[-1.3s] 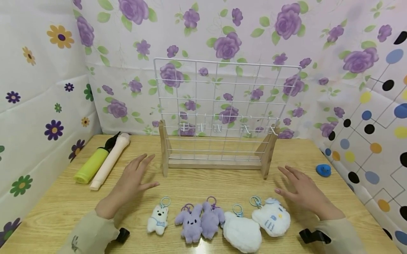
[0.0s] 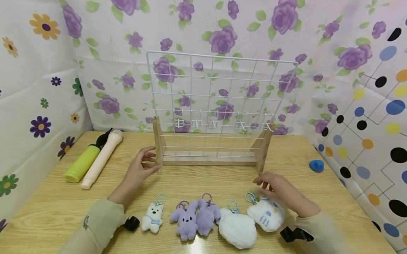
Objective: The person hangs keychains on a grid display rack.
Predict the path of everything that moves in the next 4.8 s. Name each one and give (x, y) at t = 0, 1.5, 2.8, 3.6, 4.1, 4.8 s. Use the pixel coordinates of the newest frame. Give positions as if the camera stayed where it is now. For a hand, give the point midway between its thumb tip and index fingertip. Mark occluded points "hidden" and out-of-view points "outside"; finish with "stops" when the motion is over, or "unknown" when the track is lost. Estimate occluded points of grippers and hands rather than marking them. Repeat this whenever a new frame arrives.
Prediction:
white cat plush keychain with blue bow: (267, 214) (266, 218) (266, 195) (262, 160) (266, 154) (263, 151)
right hand: (253, 185) (246, 194) (266, 169) (271, 143) (273, 133) (271, 130)

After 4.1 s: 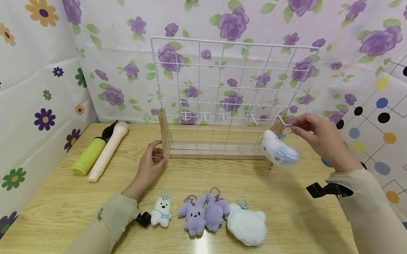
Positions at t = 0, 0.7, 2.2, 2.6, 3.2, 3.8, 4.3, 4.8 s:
right hand: (286, 127) (284, 124) (282, 138) (270, 161) (252, 184) (241, 196) stops

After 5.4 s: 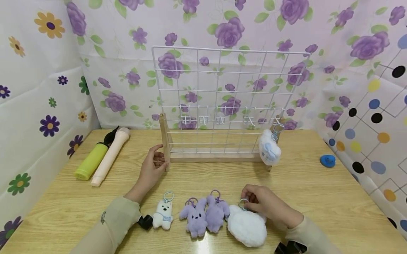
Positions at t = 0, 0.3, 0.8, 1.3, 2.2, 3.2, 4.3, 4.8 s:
white fluffy plush keychain: (247, 226) (247, 227) (248, 226) (248, 224) (250, 192) (247, 157) (248, 147) (247, 146)
right hand: (240, 200) (241, 198) (247, 195) (251, 192) (254, 171) (252, 136) (252, 126) (252, 125)

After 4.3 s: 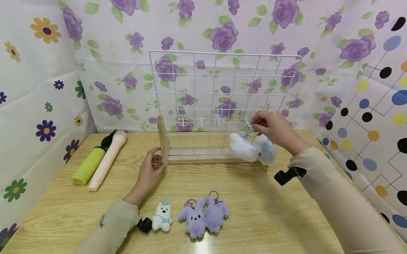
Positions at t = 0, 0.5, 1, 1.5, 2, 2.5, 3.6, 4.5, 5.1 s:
white fluffy plush keychain: (245, 147) (243, 146) (234, 146) stops
right hand: (248, 126) (248, 126) (251, 123) (249, 139) (236, 160) (224, 175) (211, 191) stops

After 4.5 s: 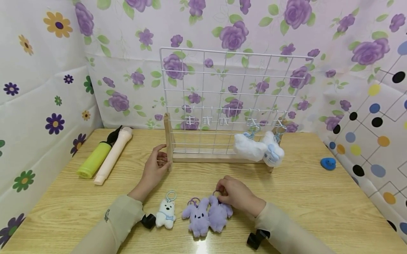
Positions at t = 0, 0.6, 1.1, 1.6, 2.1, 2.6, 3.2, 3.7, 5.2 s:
purple bunny plush keychain: (219, 214) (219, 215) (219, 214) (221, 213) (226, 200) (229, 180) (231, 168) (227, 155) (222, 142)
right hand: (215, 193) (214, 192) (215, 192) (222, 189) (228, 182) (231, 164) (233, 151) (231, 137) (226, 127)

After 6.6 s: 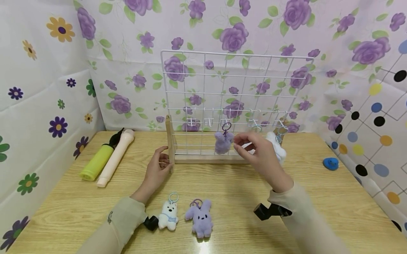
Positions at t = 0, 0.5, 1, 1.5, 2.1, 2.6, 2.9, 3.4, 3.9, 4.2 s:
right hand: (231, 142) (224, 160) (210, 177) (200, 191) (196, 198) (197, 201) (197, 202) (199, 201) (202, 193) (203, 190)

